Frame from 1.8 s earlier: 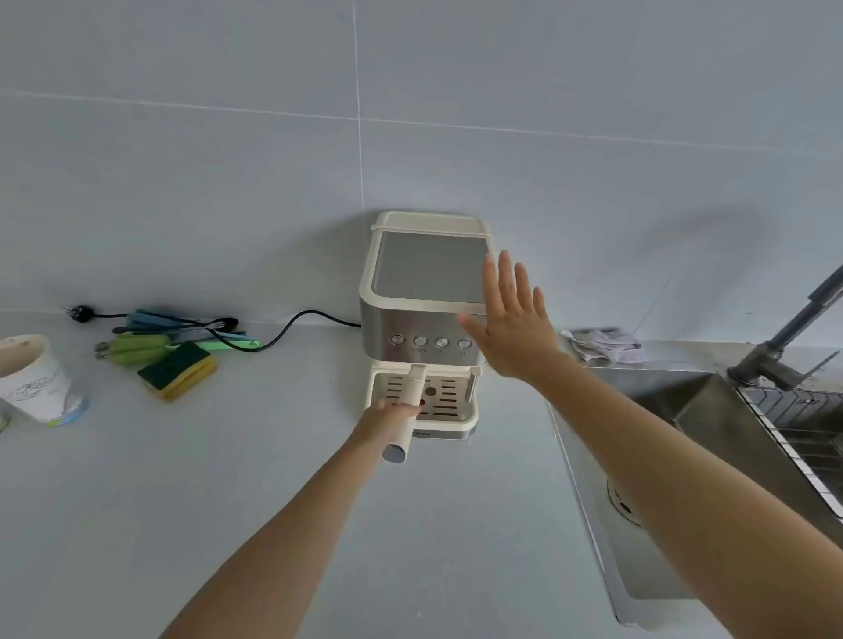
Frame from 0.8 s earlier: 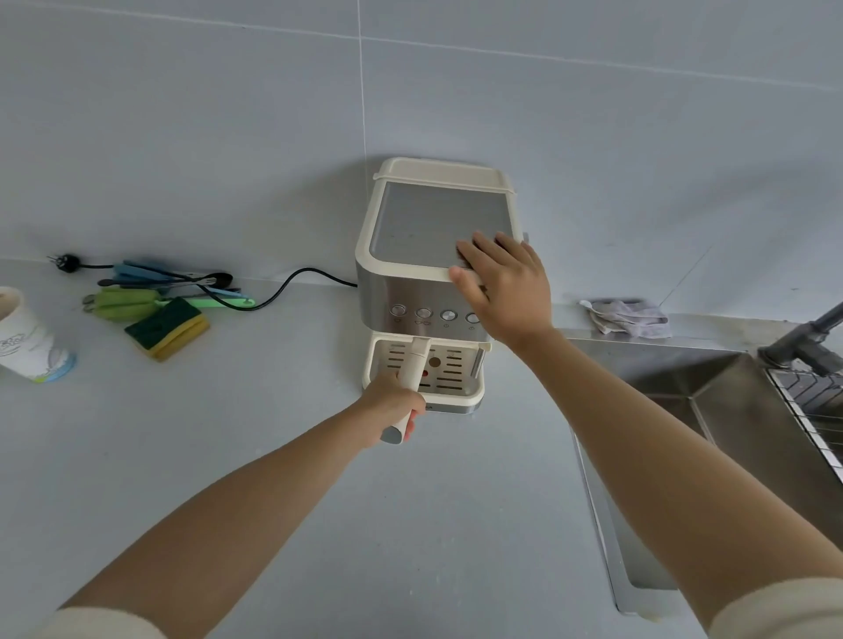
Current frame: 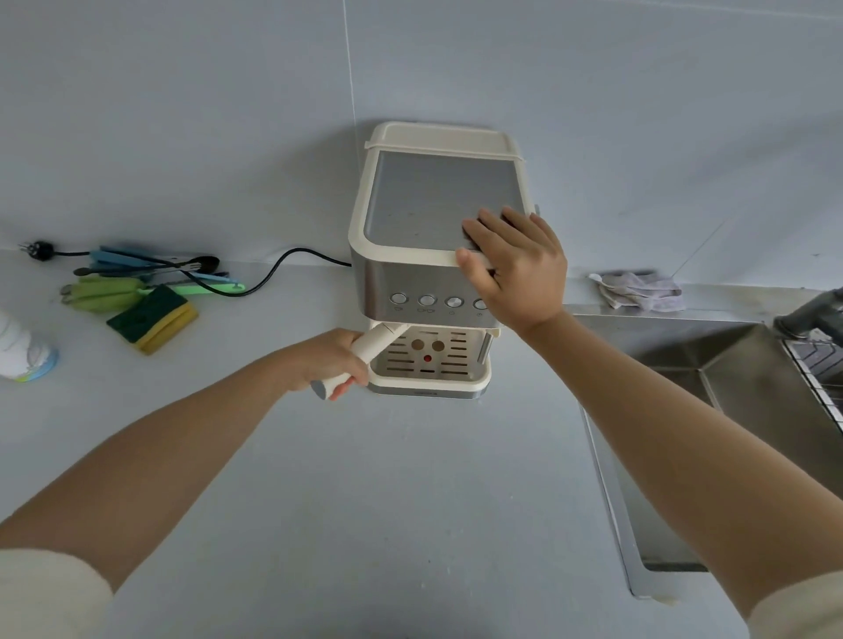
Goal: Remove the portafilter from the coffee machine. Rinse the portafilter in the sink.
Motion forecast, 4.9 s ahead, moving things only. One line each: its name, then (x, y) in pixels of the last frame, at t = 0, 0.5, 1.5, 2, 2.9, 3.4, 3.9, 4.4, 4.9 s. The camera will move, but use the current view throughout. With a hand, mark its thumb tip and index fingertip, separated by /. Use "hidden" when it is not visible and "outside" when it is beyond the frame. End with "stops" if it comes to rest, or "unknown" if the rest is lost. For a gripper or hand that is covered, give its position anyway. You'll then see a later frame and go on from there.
portafilter with cream handle: (374, 343) (352, 327) (395, 439) (470, 449) (718, 384) (805, 363) (791, 349) stops
left hand: (364, 381)/(370, 366) (341, 357)/(349, 344) (396, 500)/(389, 494) (463, 515)/(459, 507) (712, 440)/(709, 430) (805, 414)/(805, 404) (790, 398)/(789, 387) (784, 404)/(790, 392) (783, 404)/(793, 390)
right hand: (470, 230)/(477, 236) (470, 234)/(474, 224) (459, 246)/(473, 246) (525, 322)/(541, 249) (842, 372)/outside outside outside outside outside

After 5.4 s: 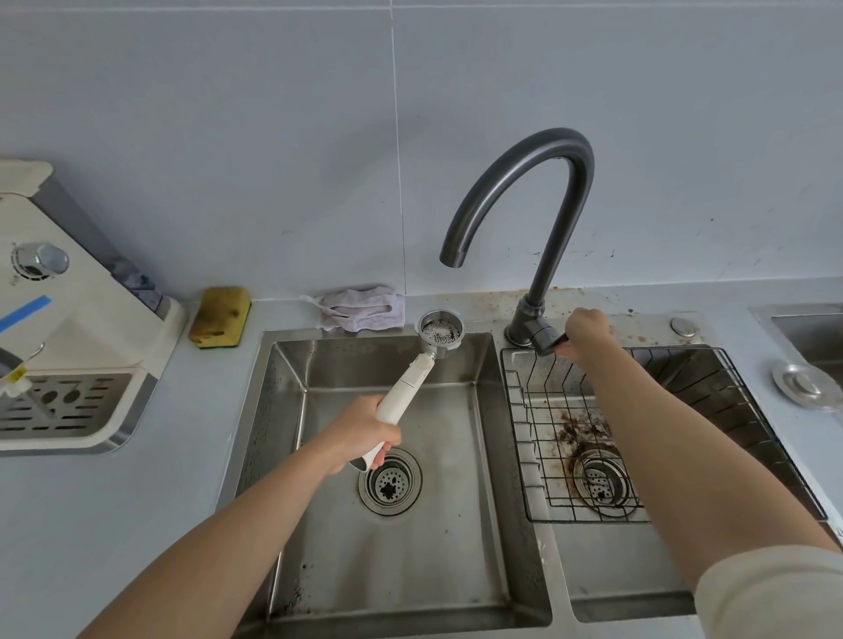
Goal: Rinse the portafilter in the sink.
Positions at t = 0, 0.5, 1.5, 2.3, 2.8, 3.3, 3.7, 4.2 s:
portafilter with cream handle: (412, 378) (411, 382) (415, 397) (433, 388) (420, 375) (402, 378) (402, 395) (424, 398)
left hand: (395, 441)/(393, 427) (394, 446)/(390, 432) (416, 466)/(407, 452) (433, 449)/(437, 433) (404, 430)/(412, 403) (379, 429)/(381, 413) (388, 440)/(386, 421) (421, 448)/(425, 438)
right hand: (568, 312)/(564, 309) (571, 323)/(567, 322) (411, 384)/(415, 375) (430, 377)/(427, 364) (418, 373)/(415, 356) (401, 375)/(394, 369) (403, 387)/(398, 390) (421, 381)/(426, 386)

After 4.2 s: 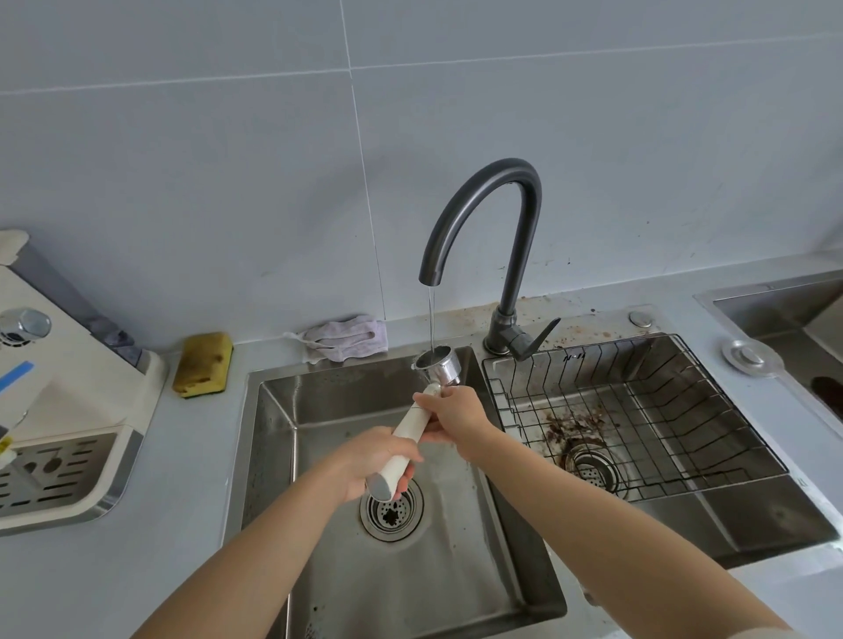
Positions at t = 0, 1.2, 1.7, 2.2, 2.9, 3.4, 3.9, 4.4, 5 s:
portafilter with cream handle: (418, 414) (436, 406) (425, 400) (399, 394) (400, 421) (421, 420) (425, 401) (419, 394) (422, 405)
left hand: (421, 461)/(424, 452) (458, 470)/(455, 450) (433, 455)/(434, 427) (395, 448)/(386, 432) (412, 460)/(404, 454) (440, 466)/(445, 456) (444, 458)/(444, 428) (427, 449)/(423, 425) (442, 467)/(441, 446)
right hand: (413, 397)/(417, 403) (427, 398)/(447, 362) (419, 396)/(437, 362) (396, 393)/(397, 372) (399, 407)/(398, 408) (408, 400)/(422, 391) (420, 391)/(423, 366) (415, 385)/(416, 368) (415, 382)/(416, 362)

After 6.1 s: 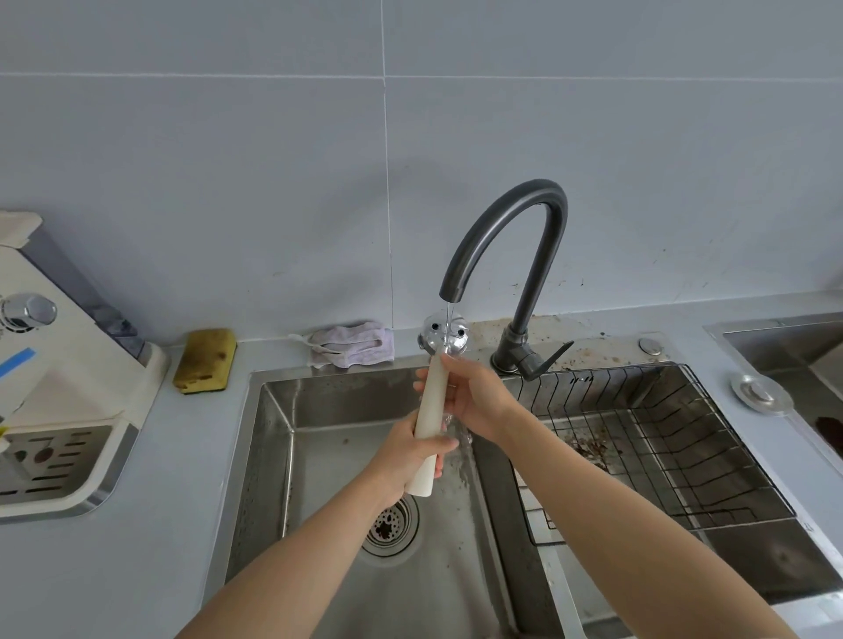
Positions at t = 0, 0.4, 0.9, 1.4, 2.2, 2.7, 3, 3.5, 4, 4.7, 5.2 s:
portafilter with cream handle: (433, 395) (435, 365) (449, 325) (452, 312) (439, 364) (437, 375) (431, 378) (425, 407) (418, 419) stops
left hand: (459, 446)/(446, 433) (457, 404)/(452, 395) (467, 349)/(467, 354) (458, 306)/(473, 331) (426, 368)/(457, 402) (434, 391)/(426, 406) (447, 409)/(414, 410) (448, 460)/(435, 452) (428, 476)/(422, 461) (417, 469)/(409, 460) (421, 471)/(414, 458)
right hand: (438, 358)/(425, 363) (444, 325)/(430, 327) (458, 283)/(445, 284) (460, 264)/(446, 259) (452, 319)/(431, 323) (465, 319)/(428, 338) (459, 313)/(423, 335) (463, 344)/(415, 366) (488, 364)/(457, 382) (571, 321)/(563, 340) (572, 308)/(541, 333)

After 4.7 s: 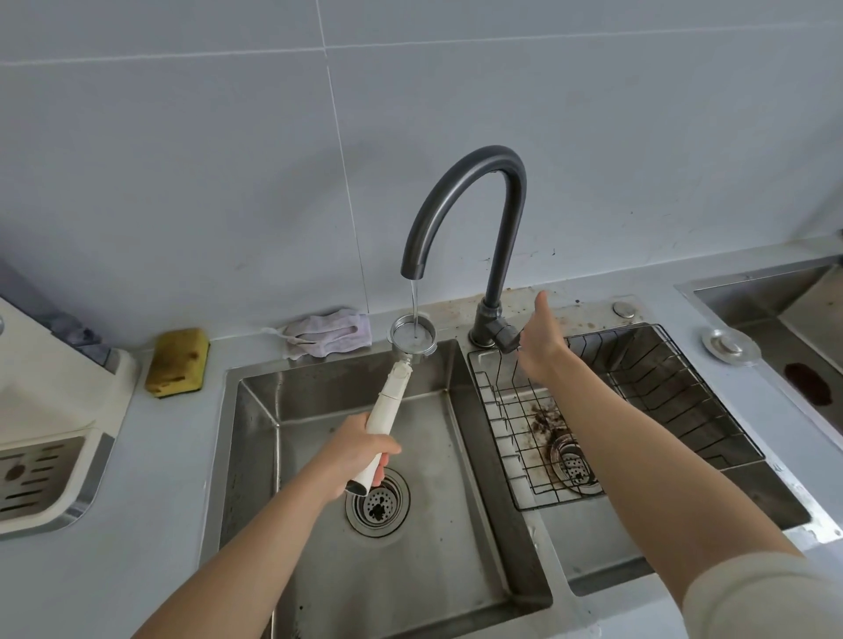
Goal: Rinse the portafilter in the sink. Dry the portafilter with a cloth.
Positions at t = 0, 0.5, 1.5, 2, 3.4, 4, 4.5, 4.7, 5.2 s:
portafilter with cream handle: (390, 397) (394, 396) (342, 404) (326, 397) (314, 404) (277, 400) (265, 409) (260, 413) (270, 407)
pale lilac cloth: (328, 333) (328, 333) (328, 333) (328, 333) (328, 333) (328, 333) (309, 336) (306, 337) (330, 330)
left hand: (397, 450)/(388, 441) (401, 451)/(392, 440) (326, 439)/(311, 424) (307, 423)/(279, 413) (316, 431)/(316, 430) (306, 430)/(295, 427) (291, 440)/(281, 434) (287, 443)/(276, 440) (294, 439)/(287, 434)
right hand: (540, 290)/(536, 311) (539, 277)/(513, 305) (331, 393)/(336, 385) (322, 386)/(318, 376) (299, 396)/(315, 395) (292, 362)/(302, 363) (309, 359)/(294, 331) (309, 347)/(296, 326) (318, 314)/(317, 317)

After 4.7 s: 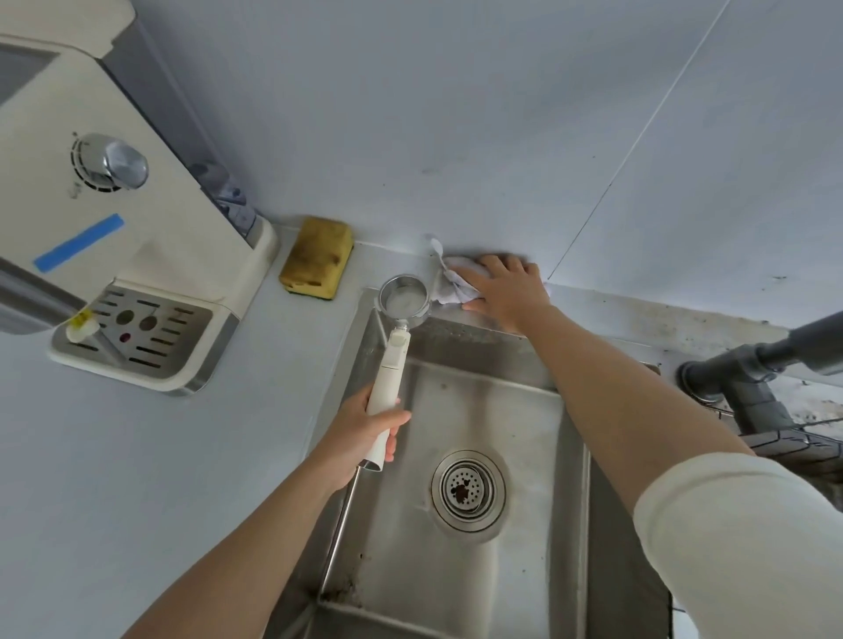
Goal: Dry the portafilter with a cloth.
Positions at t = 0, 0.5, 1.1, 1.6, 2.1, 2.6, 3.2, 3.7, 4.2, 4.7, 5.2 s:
portafilter with cream handle: (390, 366) (406, 372) (477, 440) (490, 468) (444, 446) (442, 474) (449, 471) (444, 446) (449, 438) (453, 440) (445, 445)
pale lilac cloth: (461, 281) (502, 293) (499, 308) (531, 349) (570, 388) (571, 470) (579, 453) (562, 440) (559, 446) (526, 376) (560, 448)
left hand: (409, 416)/(399, 408) (421, 423)/(417, 416) (489, 526)/(493, 470) (489, 558)/(495, 526) (408, 511)/(428, 484) (384, 504)/(404, 480) (407, 533)/(414, 498) (414, 506)/(413, 483) (415, 489)/(416, 446) (425, 504)/(430, 456) (412, 504)/(406, 486)
right hand: (463, 298)/(455, 262) (500, 270)/(494, 270) (473, 352)/(490, 296) (503, 317)/(515, 313) (548, 311)/(515, 343) (488, 466)/(518, 472) (539, 387)/(531, 411) (544, 361)/(550, 394) (525, 391)/(541, 418) (535, 369)/(537, 355) (532, 387)/(556, 420)

